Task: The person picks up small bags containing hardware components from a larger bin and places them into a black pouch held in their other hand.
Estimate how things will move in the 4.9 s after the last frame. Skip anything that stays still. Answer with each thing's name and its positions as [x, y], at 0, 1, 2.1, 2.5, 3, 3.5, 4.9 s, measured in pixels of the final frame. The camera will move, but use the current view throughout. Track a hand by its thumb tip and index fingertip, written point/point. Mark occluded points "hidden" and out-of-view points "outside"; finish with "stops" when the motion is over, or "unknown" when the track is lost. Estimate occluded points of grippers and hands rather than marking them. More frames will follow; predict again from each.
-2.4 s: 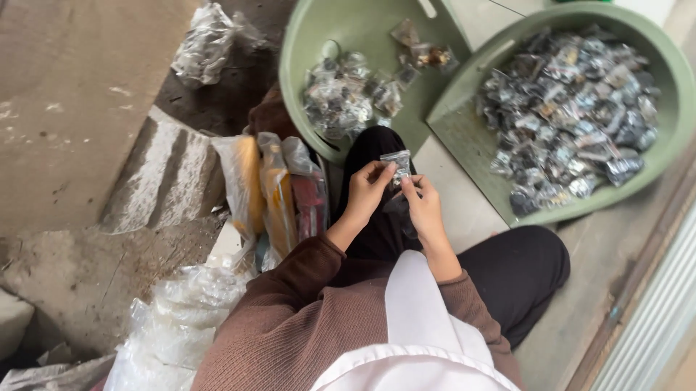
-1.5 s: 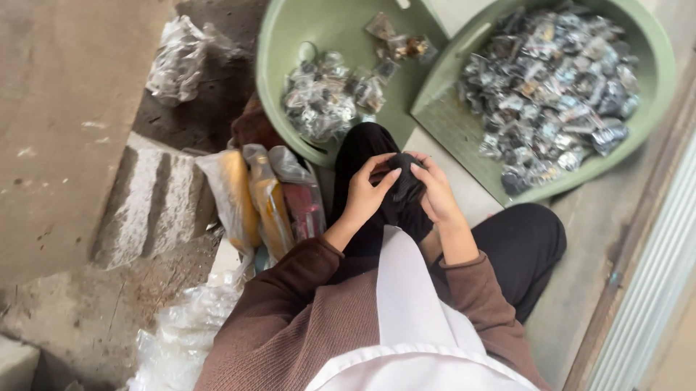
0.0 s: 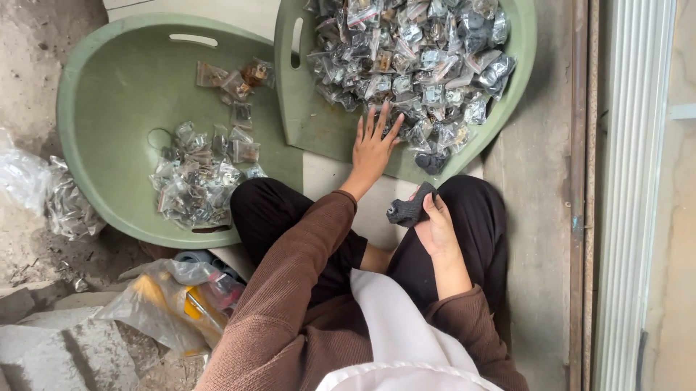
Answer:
dark gray cloth pouch: [411, 206] [347, 332] [326, 368] [346, 380] [384, 355] [390, 346] [392, 367]
small clear bag of hardware: hidden [360, 294] [358, 325] [378, 298] [357, 304] [351, 313] [328, 345]
left hand: [399, 138]/[404, 115] [322, 303]/[347, 265] [269, 333]/[341, 284] [353, 297]/[388, 270] [346, 305]/[356, 279] [340, 312]/[349, 285] [299, 337]/[333, 288]
right hand: [429, 192]/[420, 191] [338, 326]/[337, 321] [323, 367]/[314, 360] [335, 378]/[328, 368] [373, 342]/[371, 338] [381, 330]/[387, 328] [391, 374]/[407, 343]

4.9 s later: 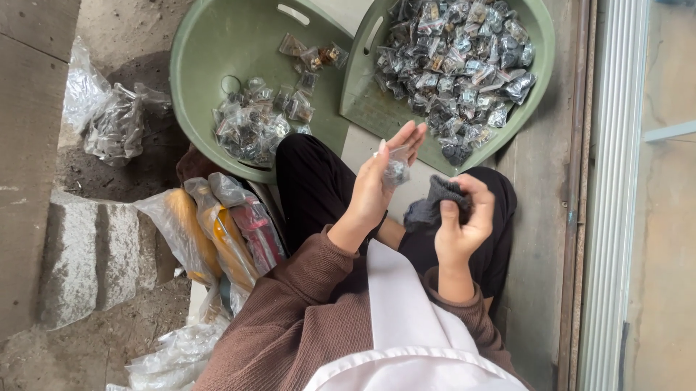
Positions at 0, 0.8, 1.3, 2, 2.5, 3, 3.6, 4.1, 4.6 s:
dark gray cloth pouch: [439, 200] [406, 183] [405, 185] [414, 180] [411, 197] [412, 192] [410, 189] [387, 196] [322, 193]
small clear bag of hardware: [396, 168] [407, 166] [412, 162] [403, 161] [391, 170] [391, 168] [392, 167] [371, 165] [317, 156]
left hand: [383, 145]/[412, 122] [396, 157]/[419, 134] [399, 152]/[419, 123] [391, 147]/[411, 123] [379, 147]/[395, 127] [380, 144]/[398, 128] [377, 147]/[393, 136] [353, 145]/[365, 134] [294, 151]/[305, 155]
right hand: [441, 197]/[454, 184] [400, 181]/[399, 174] [400, 184]/[401, 173] [404, 177]/[405, 167] [408, 192]/[416, 180] [409, 186]/[417, 173] [401, 182]/[415, 177] [395, 170]/[389, 161] [314, 153]/[314, 161]

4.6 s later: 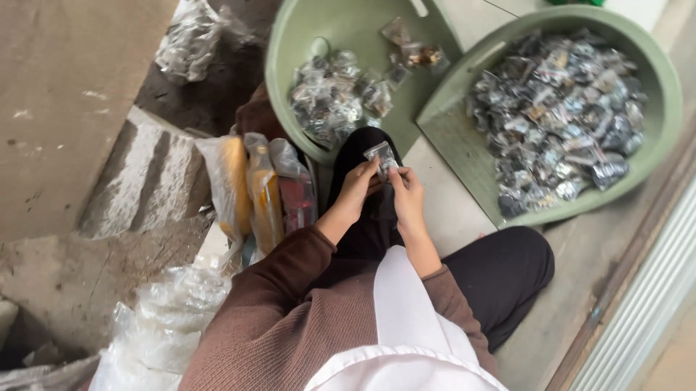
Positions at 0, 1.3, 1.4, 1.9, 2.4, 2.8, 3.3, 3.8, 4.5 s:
dark gray cloth pouch: [385, 209] [502, 241] [498, 248] [528, 247] [520, 246] [550, 275] [550, 296] [563, 302] [563, 311]
small clear bag of hardware: [382, 160] [333, 69] stops
small clear bag of hardware: hidden hidden hidden hidden [529, 181] [529, 215] [553, 273] [527, 273] [519, 254]
left hand: [376, 158]/[380, 161] [491, 239]/[492, 232] [495, 239]/[496, 233] [542, 170]/[538, 161] [532, 179]/[527, 178] [511, 194]/[525, 201] [531, 268]/[556, 258] [514, 260]/[533, 251] [509, 247]/[526, 231]
right hand: [394, 167]/[390, 173] [512, 235]/[514, 225] [514, 242]/[514, 233] [547, 247]/[544, 232] [542, 245]/[542, 235] [583, 268]/[581, 241] [540, 284]/[551, 284] [567, 286]/[574, 283] [560, 297]/[578, 294]

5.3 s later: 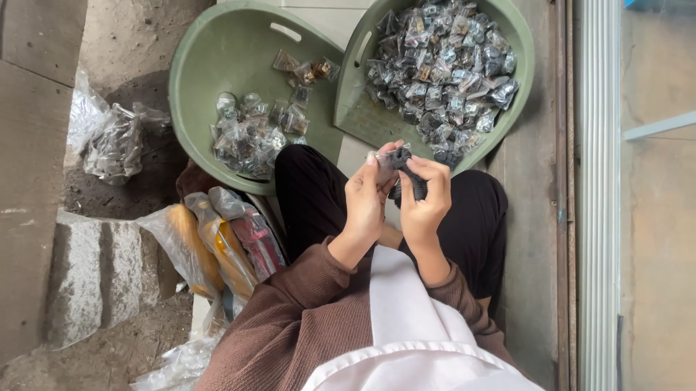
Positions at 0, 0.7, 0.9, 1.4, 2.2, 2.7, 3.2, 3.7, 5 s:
dark gray cloth pouch: [410, 176] [419, 178] [388, 200] [407, 188] [397, 194] [399, 189] [398, 193] [383, 186] [415, 186]
small clear bag of hardware: [389, 162] [400, 158] [377, 180] [385, 183] [384, 196] [387, 188] [384, 198] [378, 188] [378, 177]
left hand: [371, 155]/[392, 143] [377, 158]/[399, 154] [362, 148]/[396, 136] [375, 158]/[405, 140] [380, 160]/[415, 146] [381, 165]/[412, 150] [383, 162]/[417, 152] [374, 155]/[407, 148] [368, 151]/[401, 138]
right hand: [402, 165]/[407, 162] [413, 167]/[432, 173] [380, 203]/[386, 201] [402, 177]/[406, 170] [389, 188]/[390, 180] [398, 189]/[394, 185] [394, 190]/[388, 185] [385, 189]/[376, 185] [411, 173]/[406, 169]

